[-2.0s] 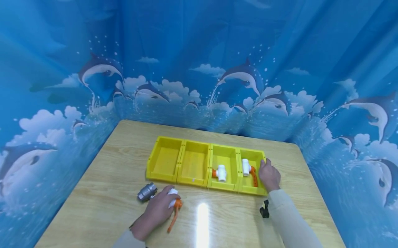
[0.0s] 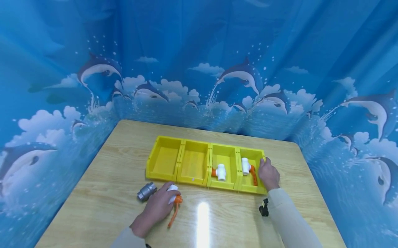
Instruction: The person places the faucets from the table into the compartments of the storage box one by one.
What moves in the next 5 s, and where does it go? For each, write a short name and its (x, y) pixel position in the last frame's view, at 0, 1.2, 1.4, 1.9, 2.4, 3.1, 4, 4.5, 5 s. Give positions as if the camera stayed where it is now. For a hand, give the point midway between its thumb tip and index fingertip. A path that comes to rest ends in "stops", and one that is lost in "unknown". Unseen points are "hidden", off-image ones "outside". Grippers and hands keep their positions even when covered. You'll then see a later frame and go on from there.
white plastic faucet with orange handle: (174, 195) (175, 190) (175, 189) (174, 189) (174, 188) (175, 186) (175, 182) (174, 181) (174, 179)
left hand: (177, 201) (178, 193) (177, 192) (176, 192) (177, 191) (177, 188) (177, 185) (177, 184) (177, 181)

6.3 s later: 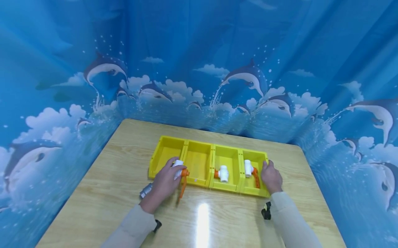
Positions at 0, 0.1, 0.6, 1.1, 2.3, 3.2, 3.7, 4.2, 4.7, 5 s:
white plastic faucet with orange handle: (180, 171) (180, 169) (185, 164) (191, 159) (196, 152) (198, 151) (202, 154) stops
left hand: (183, 173) (184, 171) (188, 165) (195, 162) (199, 153) (200, 153) (204, 157) (204, 159) (202, 155) (201, 155)

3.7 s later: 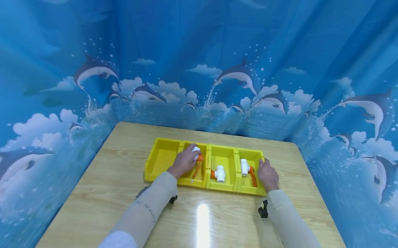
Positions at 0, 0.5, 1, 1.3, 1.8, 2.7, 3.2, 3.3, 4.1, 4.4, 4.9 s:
left hand: (200, 158) (199, 160) (198, 156) (196, 156) (198, 160) (199, 160) (201, 161) (202, 162) (203, 163) (203, 163) (196, 174)

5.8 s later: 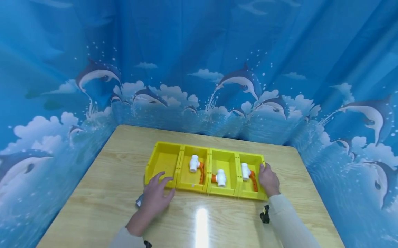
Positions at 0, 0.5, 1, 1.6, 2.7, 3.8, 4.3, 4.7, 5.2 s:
silver metal valve faucet: (140, 201) (140, 201) (140, 201) (151, 195) (152, 194) (151, 193) (149, 191) stops
left hand: (173, 185) (161, 189) (156, 188) (155, 187) stops

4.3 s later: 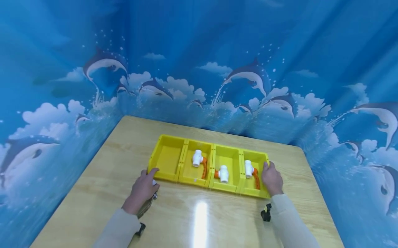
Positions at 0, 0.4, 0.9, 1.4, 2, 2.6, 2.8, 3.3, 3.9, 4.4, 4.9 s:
left hand: (157, 178) (157, 178) (157, 178) (156, 179) (153, 189) (154, 190) (153, 190) (156, 192) (156, 194) (155, 197) (153, 197)

